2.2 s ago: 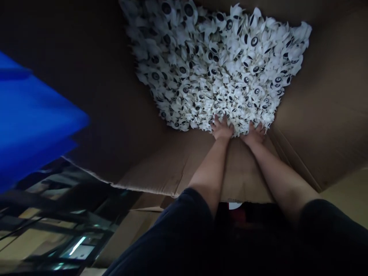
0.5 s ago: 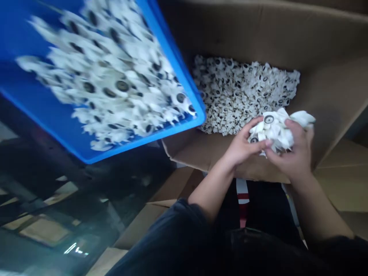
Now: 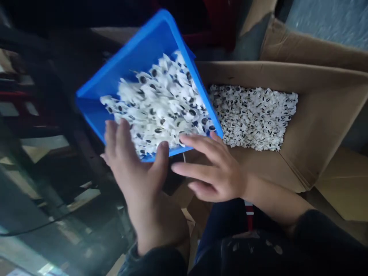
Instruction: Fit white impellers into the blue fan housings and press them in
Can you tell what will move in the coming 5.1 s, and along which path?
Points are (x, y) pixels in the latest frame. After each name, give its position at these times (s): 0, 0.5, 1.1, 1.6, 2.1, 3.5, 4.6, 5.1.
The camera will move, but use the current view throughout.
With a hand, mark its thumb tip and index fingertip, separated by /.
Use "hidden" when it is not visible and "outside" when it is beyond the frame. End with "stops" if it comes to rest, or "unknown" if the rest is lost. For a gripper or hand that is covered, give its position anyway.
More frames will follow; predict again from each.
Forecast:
handful of white impellers: hidden hidden hidden (253, 147) (251, 149) (137, 128) hidden hidden
left hand: (168, 148)/(125, 122) (256, 117)/(253, 108) (251, 134)/(245, 128) (252, 141)/(245, 137) (251, 140)/(243, 139) unknown
right hand: (196, 177)/(182, 168) (268, 121)/(275, 111) (257, 147)/(262, 135) (251, 149)/(257, 140) (248, 150)/(255, 140) (151, 155)/(106, 111) (255, 140)/(262, 131) (249, 143)/(257, 132)

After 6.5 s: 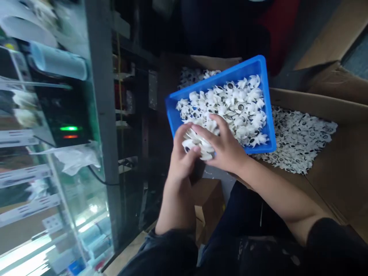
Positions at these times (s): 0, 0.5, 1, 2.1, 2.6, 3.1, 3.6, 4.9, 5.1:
left hand: (199, 144)/(190, 120) (251, 200)/(260, 189) (282, 137)/(277, 128) unknown
right hand: (200, 151)/(189, 127) (263, 188)/(258, 185) (301, 137)/(309, 131) (281, 160)/(287, 149) (276, 163)/(282, 154) (276, 165)/(281, 155) (278, 168)/(284, 156) (224, 161)/(209, 155) (266, 179)/(265, 172)

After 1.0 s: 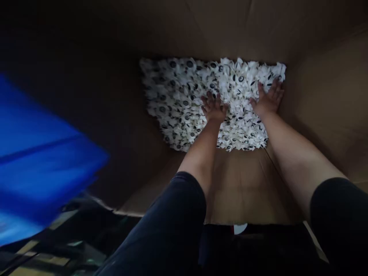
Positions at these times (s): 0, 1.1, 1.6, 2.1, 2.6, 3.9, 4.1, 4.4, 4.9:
handful of white impellers: hidden (236, 138) (238, 141) (238, 145) (235, 150) hidden hidden hidden hidden
right hand: (250, 99)/(259, 85) (236, 139)/(242, 120) (232, 145)/(239, 128) (232, 147)/(238, 130) (231, 155)/(237, 133) unknown

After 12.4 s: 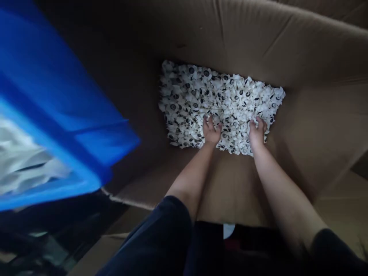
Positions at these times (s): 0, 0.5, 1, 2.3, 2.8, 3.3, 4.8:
handful of white impellers: hidden hidden (234, 144) (236, 147) (249, 170) hidden hidden
left hand: (222, 126)/(214, 117) (226, 127)/(219, 119) (232, 135)/(223, 129) (234, 139)/(237, 139) (246, 186)/(248, 144) unknown
right hand: (251, 120)/(256, 114) (234, 138)/(241, 125) (233, 144)/(242, 129) (231, 149)/(239, 132) (230, 207)/(254, 142) unknown

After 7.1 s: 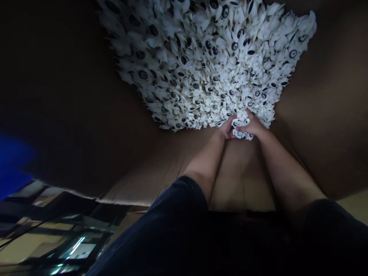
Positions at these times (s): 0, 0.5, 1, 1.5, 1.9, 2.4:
handful of white impellers: (242, 126) (270, 102) hidden hidden hidden hidden
left hand: (236, 114)/(246, 121) (266, 84)/(267, 74) unknown
right hand: (236, 130)/(247, 110) (257, 124)/(311, 50) unknown

